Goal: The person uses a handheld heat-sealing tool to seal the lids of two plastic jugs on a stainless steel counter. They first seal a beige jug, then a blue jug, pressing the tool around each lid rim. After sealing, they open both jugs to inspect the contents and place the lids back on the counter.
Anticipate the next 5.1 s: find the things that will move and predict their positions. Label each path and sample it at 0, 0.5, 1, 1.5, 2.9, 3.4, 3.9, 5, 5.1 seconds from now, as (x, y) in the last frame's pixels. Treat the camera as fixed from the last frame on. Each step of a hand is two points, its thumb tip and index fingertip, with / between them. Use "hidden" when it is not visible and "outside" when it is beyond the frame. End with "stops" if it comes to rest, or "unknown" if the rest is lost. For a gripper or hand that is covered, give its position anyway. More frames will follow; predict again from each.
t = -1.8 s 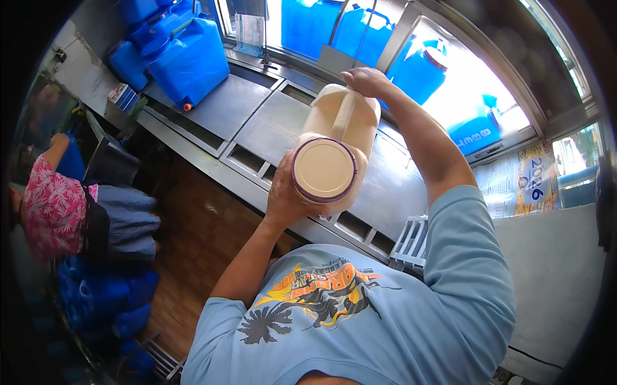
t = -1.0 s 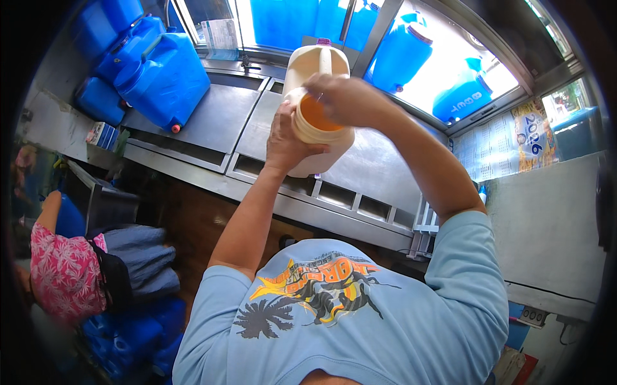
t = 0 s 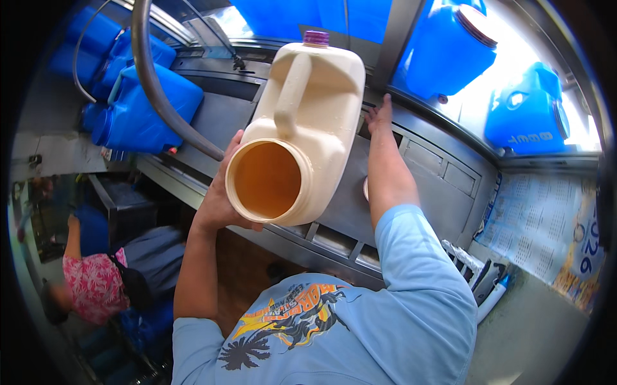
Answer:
beige plastic jug: (301, 130) (310, 124) (312, 136) stops
blue plastic jug with red tap: (149, 111) (149, 111) (149, 111) (149, 111) (163, 105) (160, 102) (163, 97) (178, 95) (177, 95)
round blue jug lid: (99, 125) (99, 125) (99, 125) (99, 125) (109, 135) (240, 132) (246, 142) stops
left hand: (263, 235)/(246, 139) (269, 222)/(251, 134) (214, 178)/(202, 135) (98, 145)/(110, 134) (146, 151)/(129, 113) (134, 155)/(117, 113) (133, 154)/(123, 111) (139, 136)/(127, 104) (138, 136)/(127, 104)
right hand: (388, 93)/(383, 102) (362, 71)/(357, 75) (351, 202)/(350, 205) (193, 172)/(199, 160) (119, 135)/(113, 118) (246, 118)/(253, 105) (267, 59)/(277, 66) (187, 116)/(207, 109) (187, 116)/(206, 110)

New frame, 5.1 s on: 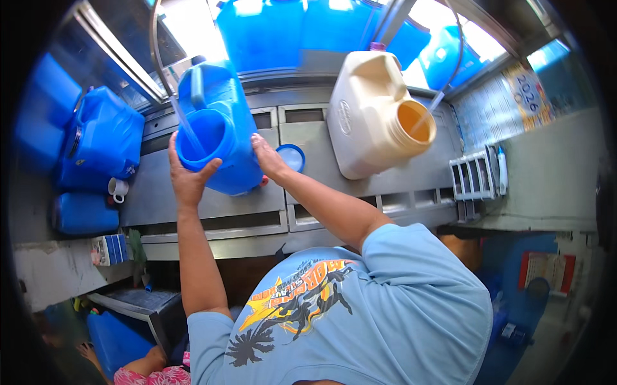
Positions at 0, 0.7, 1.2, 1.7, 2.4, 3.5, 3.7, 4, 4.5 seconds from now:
blue plastic jug with red tap: (217, 127) (224, 138) stops
dark purple plastic seal: hidden hidden hidden hidden (459, 201) (346, 249) (346, 254) (355, 246) (368, 235)
left hand: (221, 159)/(178, 132) (273, 253)/(265, 254) (329, 227)/(311, 217) (338, 274)/(316, 273) (439, 212)/(428, 204) (347, 242)/(343, 242) (349, 250)/(347, 246) (360, 239)/(356, 237) (375, 228)/(369, 226)
right hand: (253, 137)/(255, 135) (432, 205)/(430, 204) (466, 204)/(467, 205) (466, 204)/(468, 203) (460, 208)/(462, 193) (479, 201)/(476, 200) (483, 206)/(488, 206) (472, 198)/(474, 197) (481, 202)/(480, 202)

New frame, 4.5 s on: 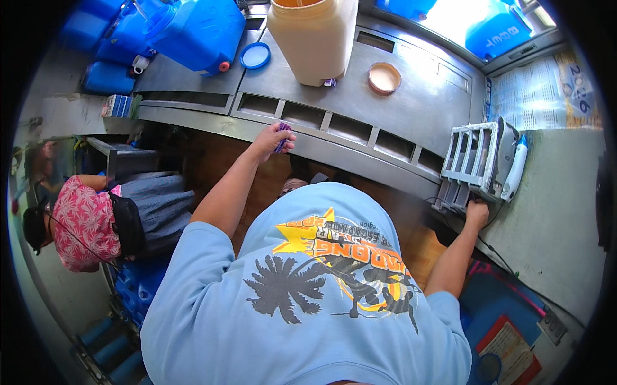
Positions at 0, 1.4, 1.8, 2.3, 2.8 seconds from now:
dark purple plastic seal: (281, 137) (227, 66) (212, 73) (202, 151) (196, 181)
small light purple seal sleeve: hidden (241, 70) outside hidden hidden
left hand: (291, 131)/(290, 130) (235, 69)/(235, 66) (219, 73)/(218, 72) (206, 148)/(205, 152) (201, 178)/(202, 185)
right hand: (475, 200)/(476, 203) (243, 66)/(246, 68) outside outside outside

